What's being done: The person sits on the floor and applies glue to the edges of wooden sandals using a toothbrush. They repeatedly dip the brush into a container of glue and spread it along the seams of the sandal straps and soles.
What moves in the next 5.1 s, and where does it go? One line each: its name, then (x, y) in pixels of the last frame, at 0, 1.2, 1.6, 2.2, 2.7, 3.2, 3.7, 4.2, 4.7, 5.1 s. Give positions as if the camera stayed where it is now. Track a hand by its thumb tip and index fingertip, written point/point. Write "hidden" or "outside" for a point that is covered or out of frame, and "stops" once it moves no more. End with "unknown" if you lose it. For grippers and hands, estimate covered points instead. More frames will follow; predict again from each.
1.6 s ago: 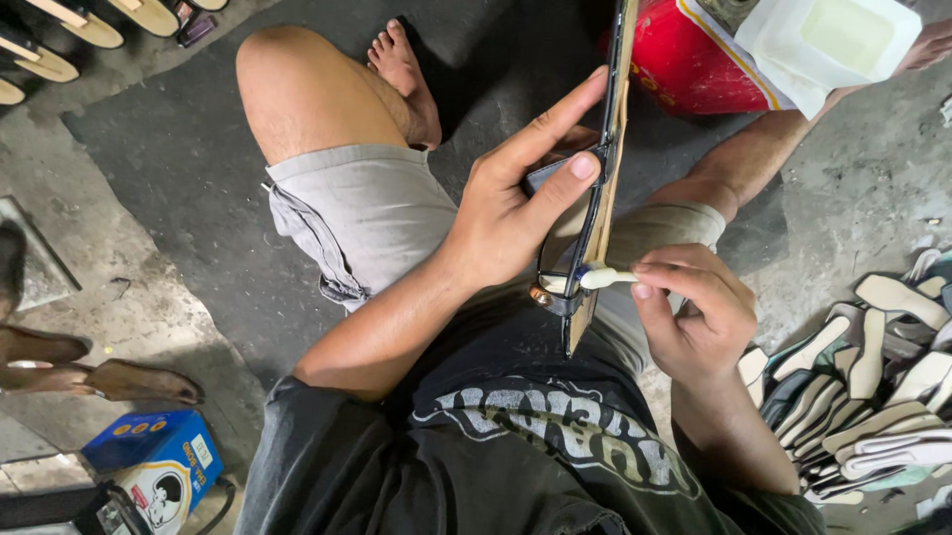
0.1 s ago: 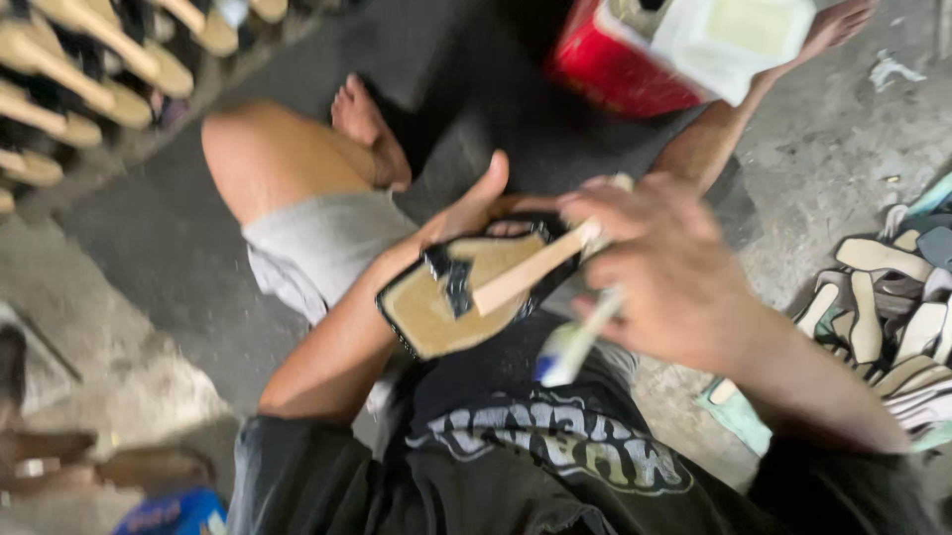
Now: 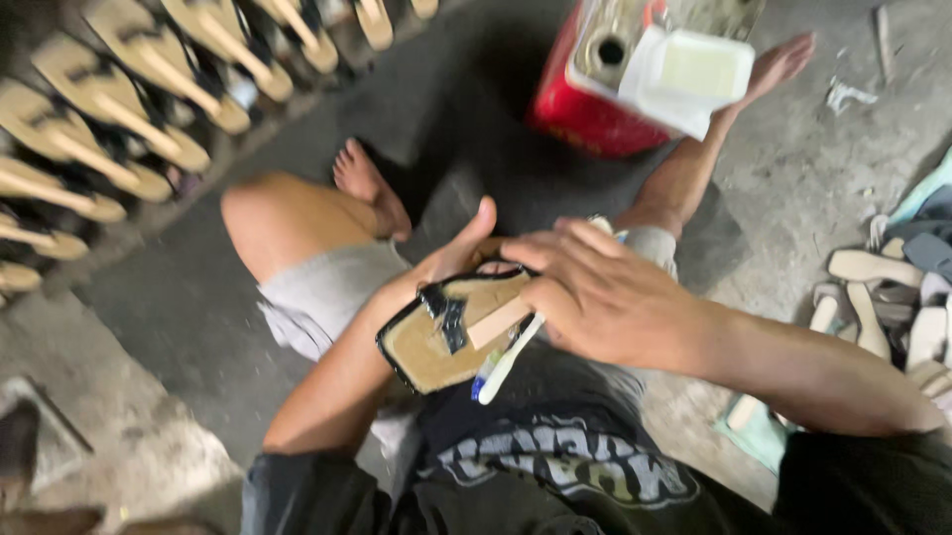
white and blue toothbrush: (524, 339) hidden hidden hidden (611, 290) (724, 183) (743, 116) (740, 172) (619, 285) (661, 220)
tan-soled sandal with black straps: hidden hidden hidden hidden (505, 259) (523, 314) (505, 310) (528, 275) (557, 301) (558, 333)
left hand: (492, 196)/(553, 252) (463, 102)/(471, 100) (464, 100)/(472, 100) (443, 96)/(445, 81) (494, 343)/(472, 168) (476, 294)/(508, 256) (453, 290)/(488, 292) (550, 334)/(517, 257) (579, 368)/(551, 311) (585, 403)/(553, 330)

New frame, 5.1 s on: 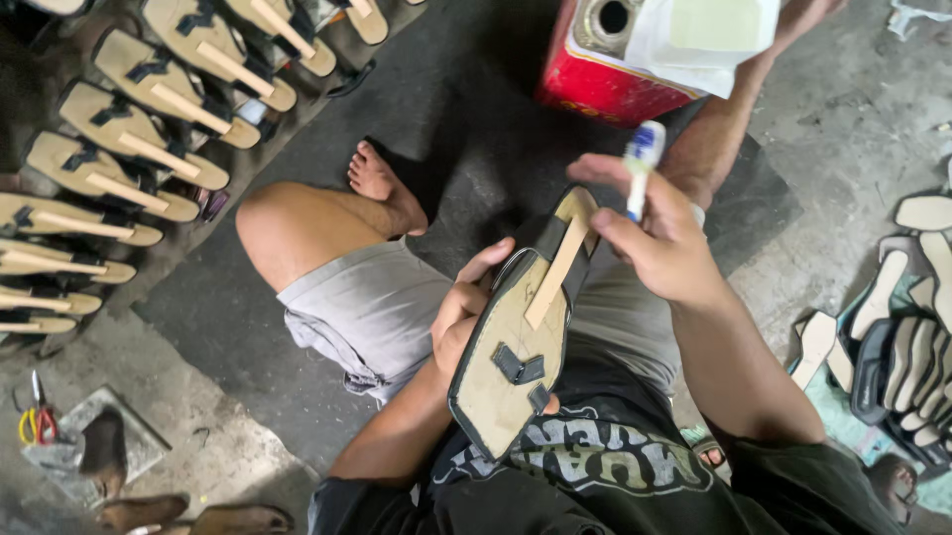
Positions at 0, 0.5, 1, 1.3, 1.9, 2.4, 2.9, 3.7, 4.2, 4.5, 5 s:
white and blue toothbrush: (638, 190) (617, 192) (598, 295) (596, 289) (600, 306) (596, 324) (675, 218) (709, 108) (768, 70) (648, 203) (594, 243)
tan-soled sandal with black straps: (528, 324) (550, 344) (546, 303) (544, 305) (541, 306) (535, 295) (529, 347) (493, 233) (485, 224) (520, 219) (543, 226)
left hand: (558, 397)/(514, 325) (507, 263)/(576, 264) (508, 262)/(507, 204) (516, 272)/(508, 208) (514, 280)/(500, 210) (507, 267)/(496, 200) (510, 251)/(568, 260) (506, 286)/(461, 223) (512, 281)/(461, 219) (535, 304)/(501, 258) (555, 332)/(542, 293)
right hand: (600, 221)/(593, 168) (584, 236)/(567, 200) (608, 303)/(601, 283) (611, 293)/(603, 277) (615, 313)/(609, 296) (603, 320)/(602, 310) (617, 249)/(605, 217) (709, 117)/(714, 102) (779, 78)/(775, 70) (668, 216)/(660, 196) (606, 251)/(601, 237)

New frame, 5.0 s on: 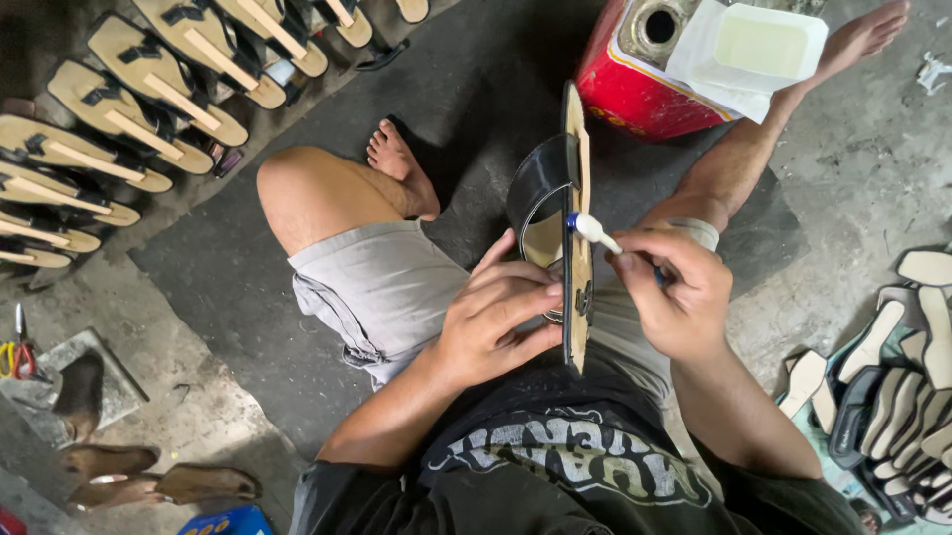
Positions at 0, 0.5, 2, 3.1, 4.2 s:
white and blue toothbrush: (614, 247) (610, 277) (635, 255) (631, 252) (634, 282)
tan-soled sandal with black straps: (568, 223) (550, 215) (571, 255) (570, 299) (557, 311)
left hand: (566, 331)/(561, 291) (566, 316)/(548, 248) (566, 316)/(545, 240) (562, 317)/(564, 240) (534, 276)/(548, 212)
right hand: (625, 256)/(623, 241) (619, 282)/(622, 269) (639, 266)/(646, 254) (635, 254)/(647, 244) (645, 276)/(653, 267)

